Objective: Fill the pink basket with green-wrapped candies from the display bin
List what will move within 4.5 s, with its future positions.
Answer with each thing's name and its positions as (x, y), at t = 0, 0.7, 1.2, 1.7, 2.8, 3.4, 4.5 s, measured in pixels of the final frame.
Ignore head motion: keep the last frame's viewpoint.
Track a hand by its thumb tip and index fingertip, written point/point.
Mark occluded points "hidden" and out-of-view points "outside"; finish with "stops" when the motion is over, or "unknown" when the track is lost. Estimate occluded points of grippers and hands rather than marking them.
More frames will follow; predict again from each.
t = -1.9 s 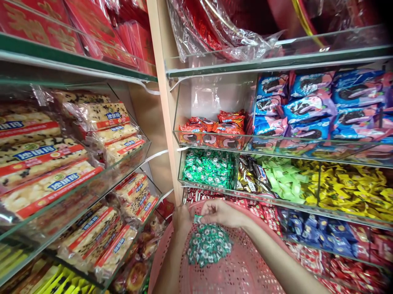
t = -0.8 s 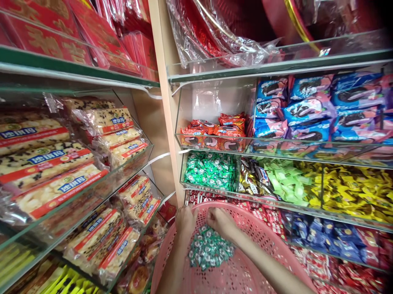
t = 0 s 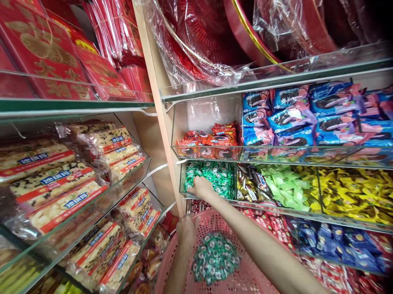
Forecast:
pink perforated plastic basket: (227, 270) (231, 279) (231, 278) (230, 279) (231, 271) (230, 274) (232, 277)
green-wrapped candy: (189, 189) (195, 216) hidden hidden hidden hidden hidden
green-wrapped candy: hidden hidden hidden hidden hidden (204, 189) (206, 229)
right hand: (188, 190)/(194, 187) (200, 223)/(201, 219) (218, 241)/(215, 235) (218, 237)/(215, 230) (206, 191)/(208, 195) (208, 190)/(210, 195) (210, 226)/(212, 231)

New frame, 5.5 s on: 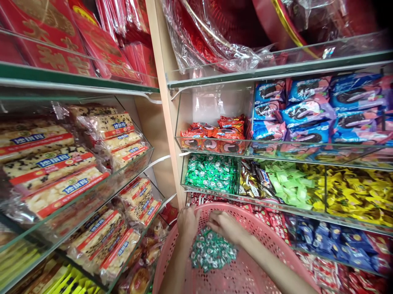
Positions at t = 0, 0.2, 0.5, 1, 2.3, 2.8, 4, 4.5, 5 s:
green-wrapped candy: hidden hidden hidden hidden hidden hidden (216, 184) (202, 202) hidden
right hand: (209, 223)/(213, 229) (204, 202)/(207, 209) (206, 183)/(208, 180) (209, 185)/(208, 180) (229, 229)/(227, 228) (228, 231)/(224, 228) (220, 186)/(221, 187) (210, 204)/(210, 208) (233, 230)/(230, 232)

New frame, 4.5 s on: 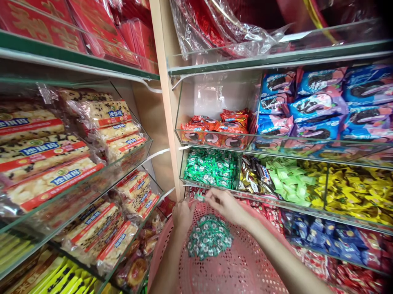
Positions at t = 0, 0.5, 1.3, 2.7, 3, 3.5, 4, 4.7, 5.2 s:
green-wrapped candy: hidden hidden hidden (217, 181) (217, 180) (205, 202) (205, 221) hidden hidden
right hand: (208, 198)/(208, 203) (230, 224)/(226, 226) (228, 227)/(230, 233) (225, 180)/(217, 180) (225, 180)/(219, 181) (211, 201)/(208, 204) (211, 222)/(206, 222) (222, 216)/(216, 215) (215, 208)/(216, 211)

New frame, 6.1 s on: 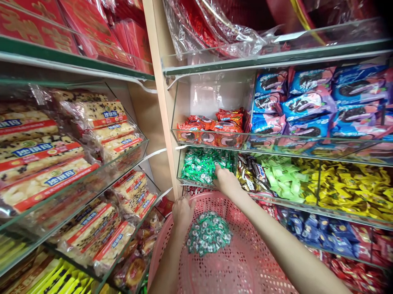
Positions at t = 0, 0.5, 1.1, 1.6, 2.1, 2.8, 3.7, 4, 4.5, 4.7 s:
green-wrapped candy: hidden hidden hidden hidden hidden hidden (202, 181) (202, 212) hidden hidden
right hand: (218, 179)/(216, 170) (209, 197)/(206, 197) (213, 234)/(211, 240) (209, 238)/(207, 242) (212, 239)/(207, 235) (210, 179)/(213, 180) (206, 183)/(207, 186) (207, 214)/(212, 214) (222, 244)/(221, 237) (222, 242)/(218, 236)

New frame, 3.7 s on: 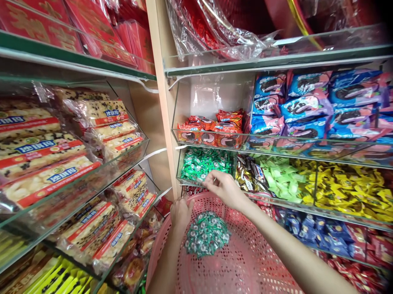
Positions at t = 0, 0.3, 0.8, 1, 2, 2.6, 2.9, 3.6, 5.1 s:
pink perforated plastic basket: (221, 256) (222, 256) (222, 257) (222, 258) (220, 257) (219, 251) (218, 248) (218, 249) (221, 255)
green-wrapped candy: (202, 180) (201, 211) hidden hidden hidden hidden hidden hidden hidden
green-wrapped candy: hidden hidden hidden hidden hidden hidden hidden (200, 177) (201, 218)
right hand: (206, 182)/(207, 186) (206, 214)/(211, 213) (221, 243)/(220, 237) (220, 242)/(217, 235) (218, 236)/(216, 233) (201, 177)/(202, 179) (197, 181)/(199, 180) (199, 180)/(197, 176) (204, 217)/(203, 217)

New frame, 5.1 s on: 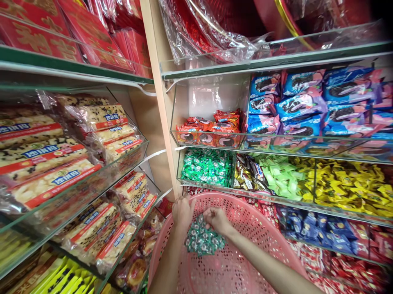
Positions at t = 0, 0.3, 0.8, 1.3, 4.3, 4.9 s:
pink perforated plastic basket: (222, 255) (222, 260) (221, 269) (217, 265) (221, 261) (219, 255)
left hand: (194, 198)/(190, 198) (192, 202)/(189, 201) (193, 205)/(189, 205) (194, 207)/(191, 207) stops
right hand: (205, 217)/(204, 217) (202, 222)/(201, 222) (200, 233)/(199, 233) (202, 233)/(198, 237) (217, 235)/(219, 231) (212, 176)/(210, 172)

